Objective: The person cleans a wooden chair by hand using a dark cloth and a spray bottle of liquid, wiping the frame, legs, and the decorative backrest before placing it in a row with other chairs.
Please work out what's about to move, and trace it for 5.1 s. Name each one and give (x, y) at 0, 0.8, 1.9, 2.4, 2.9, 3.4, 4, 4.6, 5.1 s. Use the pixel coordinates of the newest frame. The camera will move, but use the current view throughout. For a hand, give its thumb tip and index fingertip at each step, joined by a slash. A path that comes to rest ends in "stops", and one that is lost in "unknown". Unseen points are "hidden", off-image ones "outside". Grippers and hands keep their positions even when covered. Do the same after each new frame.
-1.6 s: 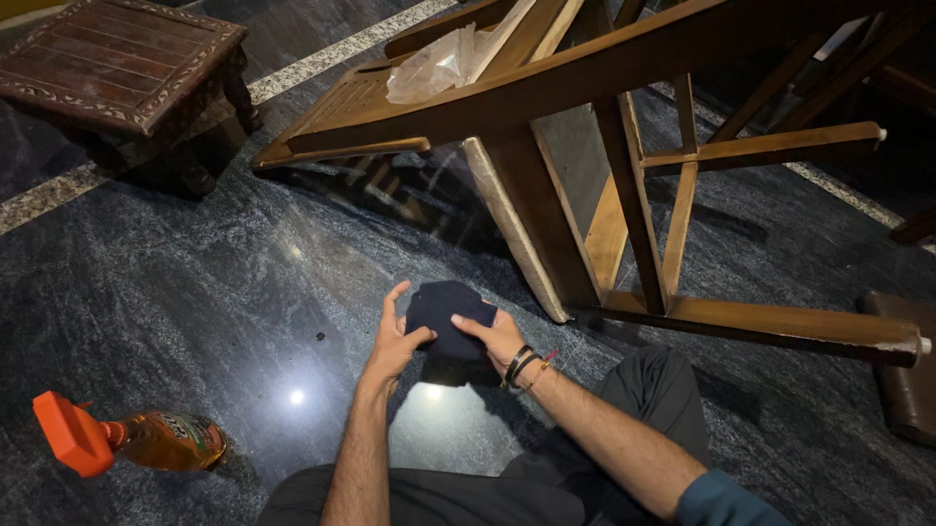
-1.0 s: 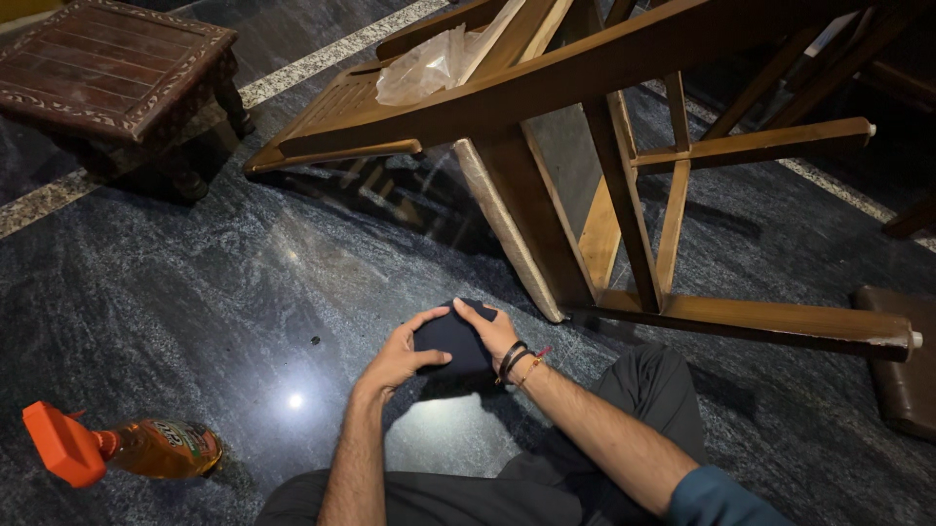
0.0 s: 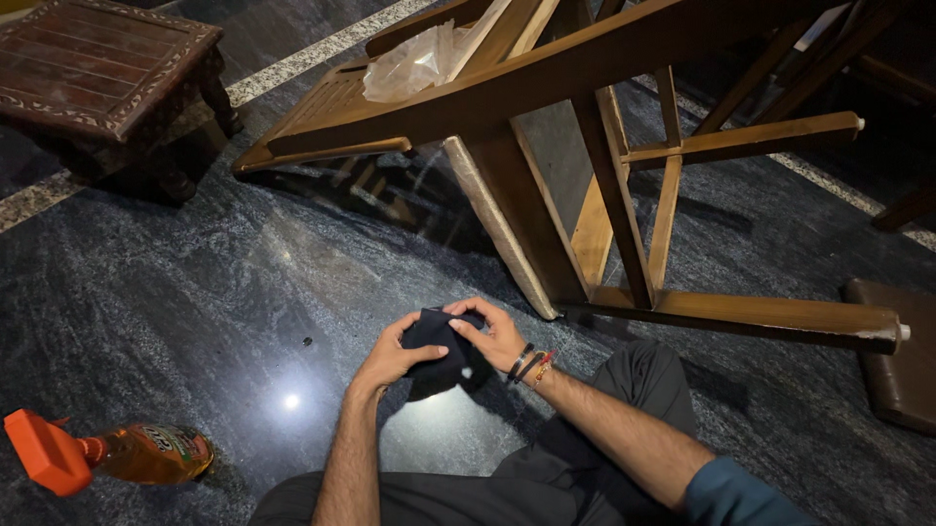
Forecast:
dark navy cloth: (436, 343) (438, 336) (438, 349) (433, 358) (449, 372) (444, 342) (512, 162) (499, 141) (548, 250)
left hand: (443, 353)/(438, 318) (431, 341)/(429, 326) (424, 355)/(430, 318) (423, 348)/(405, 300) (430, 362)/(419, 313) (410, 324)/(398, 312) (392, 309)/(376, 295) (386, 308)/(369, 294) (384, 308)/(367, 294)
right hand: (455, 325)/(453, 316) (458, 313)/(461, 308) (448, 320)/(450, 313) (443, 354)/(442, 347) (437, 348)/(433, 347) (451, 323)/(447, 311) (496, 232)/(484, 174) (514, 187)/(469, 158) (570, 278)/(528, 264)

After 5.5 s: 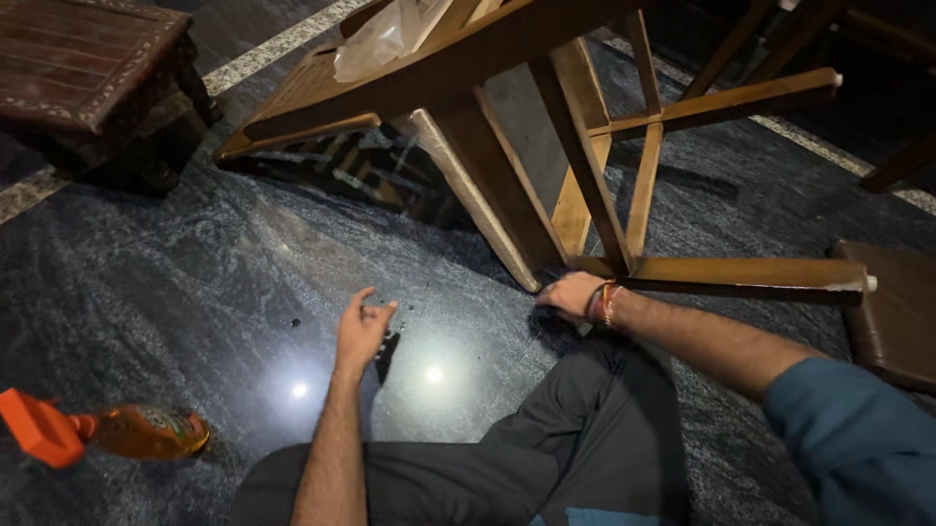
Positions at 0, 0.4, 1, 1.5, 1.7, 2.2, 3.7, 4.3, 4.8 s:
dark navy cloth: (557, 281) (384, 324) (332, 285) (282, 321) (307, 328) (311, 344) (533, 222) stops
wooden chair with cream seat: (515, 124) (515, 124) (515, 124) (515, 124) (515, 124) (515, 124) (515, 124) (592, 36) (561, 56)
left hand: (395, 307)/(375, 290) (382, 320)/(382, 307) (261, 337)/(237, 325) (288, 354)/(271, 342) (294, 354)/(278, 344) (306, 345)/(291, 345) (414, 182)/(391, 170) outside (418, 2)/outside
right hand: (559, 308)/(541, 298) (400, 312)/(389, 297) (366, 285)/(365, 281) (330, 330)/(303, 313) (337, 360)/(315, 345) (342, 325)/(332, 326) (535, 126)/(524, 110) outside outside

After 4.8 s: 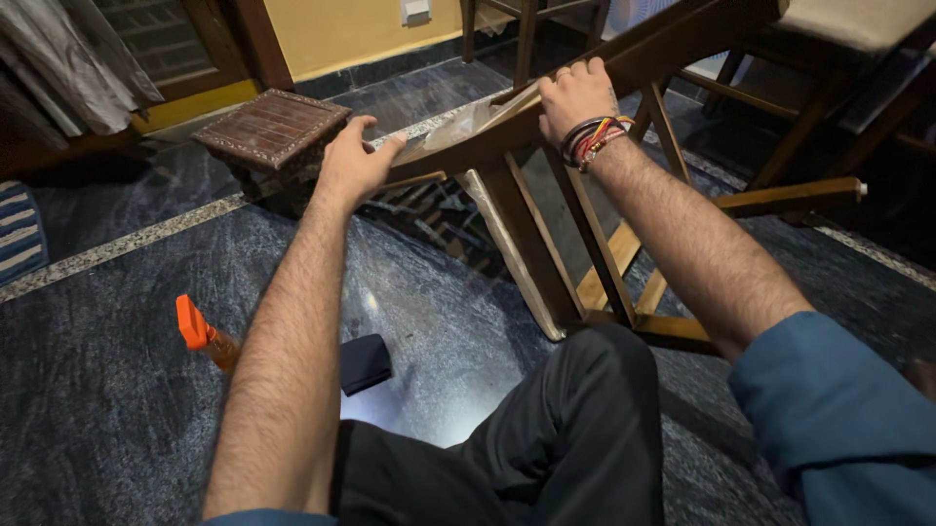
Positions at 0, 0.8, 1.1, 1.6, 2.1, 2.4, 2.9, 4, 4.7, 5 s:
wooden chair with cream seat: (541, 183) (556, 238) (571, 268) (530, 332) (538, 322) (523, 311) (528, 364) (541, 381) (540, 370) (534, 373)
left hand: (402, 141)/(370, 119) (389, 164)/(359, 150) (374, 192)/(353, 184) (394, 272)/(379, 279) (413, 294)/(392, 305) (418, 266)/(405, 274) (442, 284)/(421, 278) (441, 298)/(423, 277) (442, 290)/(428, 261) (440, 292)/(432, 270)
right hand: (544, 124)/(553, 91) (699, 228)/(628, 164) (758, 347)/(661, 286) (621, 407)/(579, 372) (610, 389)/(581, 362) (563, 407)/(553, 351) (553, 489)/(560, 442) outside/(610, 507) (627, 523)/(612, 462) (527, 374)/(530, 375)

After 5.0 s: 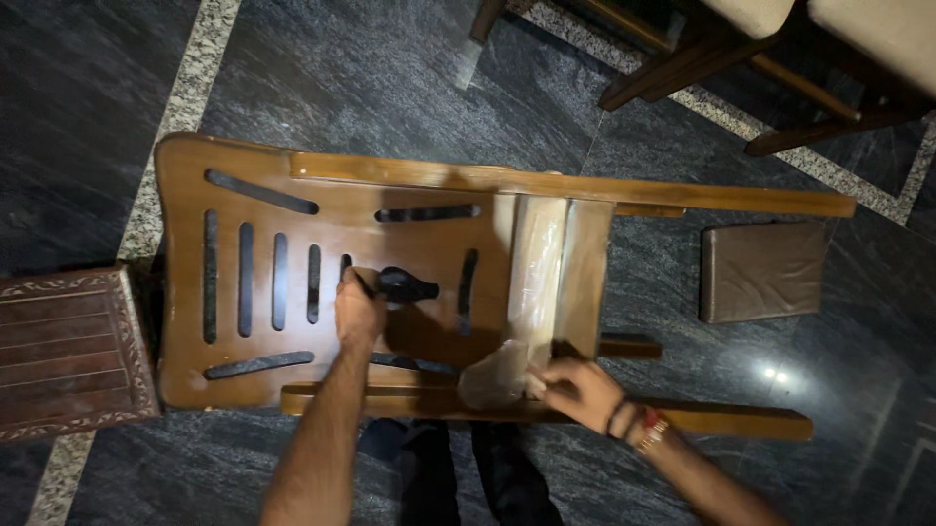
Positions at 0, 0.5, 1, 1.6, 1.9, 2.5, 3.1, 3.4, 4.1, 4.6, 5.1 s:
wooden chair with cream seat: (505, 292) (485, 290) (498, 301) (506, 322) (500, 344) (306, 271) (168, 136) (184, 51) outside outside outside
left hand: (380, 294)/(352, 268) (379, 290)/(353, 271) (226, 302)/(168, 267) (218, 337)/(192, 342) (227, 396)/(214, 408) outside outside outside unknown
right hand: (541, 394)/(537, 379) (385, 269)/(384, 273) (370, 286)/(392, 285) (408, 302)/(442, 309) (440, 327)/(470, 335) (302, 265)/(335, 255) (262, 152)/(274, 133) (284, 110)/(286, 96) outside unknown

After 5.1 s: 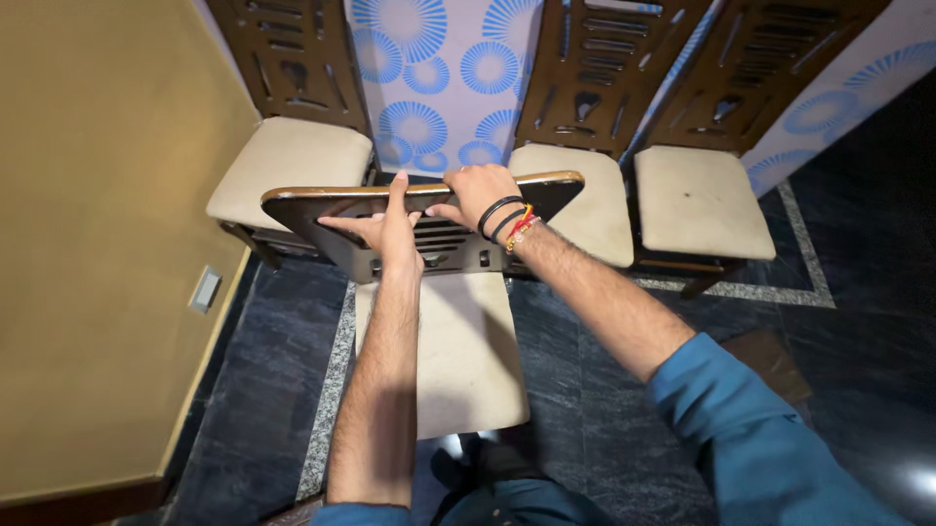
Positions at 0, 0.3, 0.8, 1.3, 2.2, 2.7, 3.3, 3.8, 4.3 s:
wooden chair with cream seat: (434, 285) (428, 274) (433, 252) (442, 219) (442, 200) (436, 205) (425, 200) (423, 192) (417, 186)
left hand: (403, 181)/(325, 218) (402, 159)/(327, 202) (406, 140)/(336, 184) (408, 102)/(340, 154) (403, 86)/(341, 136) (344, 119)/(327, 138) (337, 107)/(310, 98) (340, 102)/(311, 102) (341, 94)/(313, 94)
right hand: (430, 213)/(459, 193) (427, 195)/(456, 175) (431, 171)/(458, 151) (431, 135)/(455, 117) (429, 119)/(449, 103) (431, 118)/(450, 99) (431, 118)/(448, 99) (432, 114)/(452, 98) (433, 110)/(448, 91)

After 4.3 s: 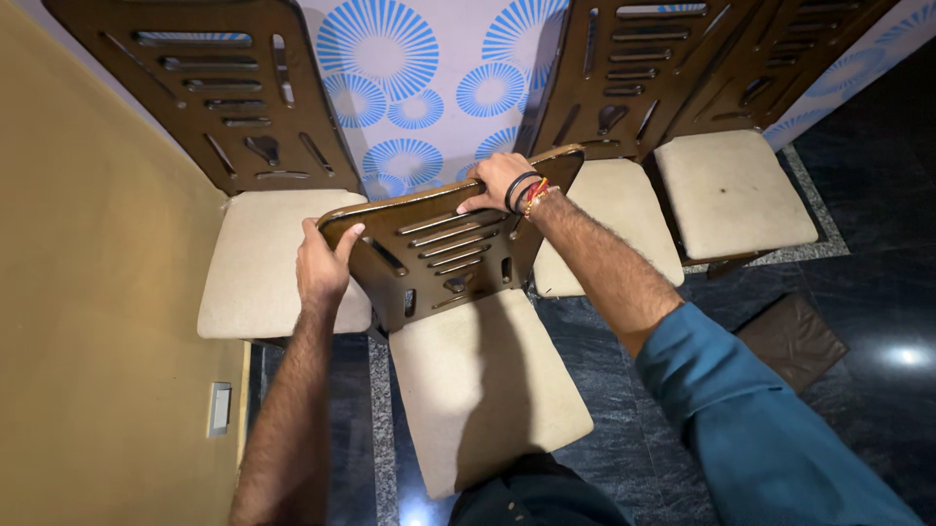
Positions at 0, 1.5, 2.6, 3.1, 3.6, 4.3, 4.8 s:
wooden chair with cream seat: (459, 304) (460, 233) (439, 204) (438, 166) (436, 153) (430, 134) (432, 136)
left hand: (360, 226)/(326, 227) (403, 158)/(368, 131) (382, 124)/(387, 96) (390, 67)/(401, 38) (387, 48)/(399, 19) (383, 47)/(403, 16) (390, 52)/(408, 16)
right hand: (460, 213)/(471, 181) (490, 154)/(497, 129) (477, 119)/(468, 102) (474, 91)/(466, 65) (470, 87)/(466, 62) (466, 62)/(462, 43) (469, 62)/(464, 42)

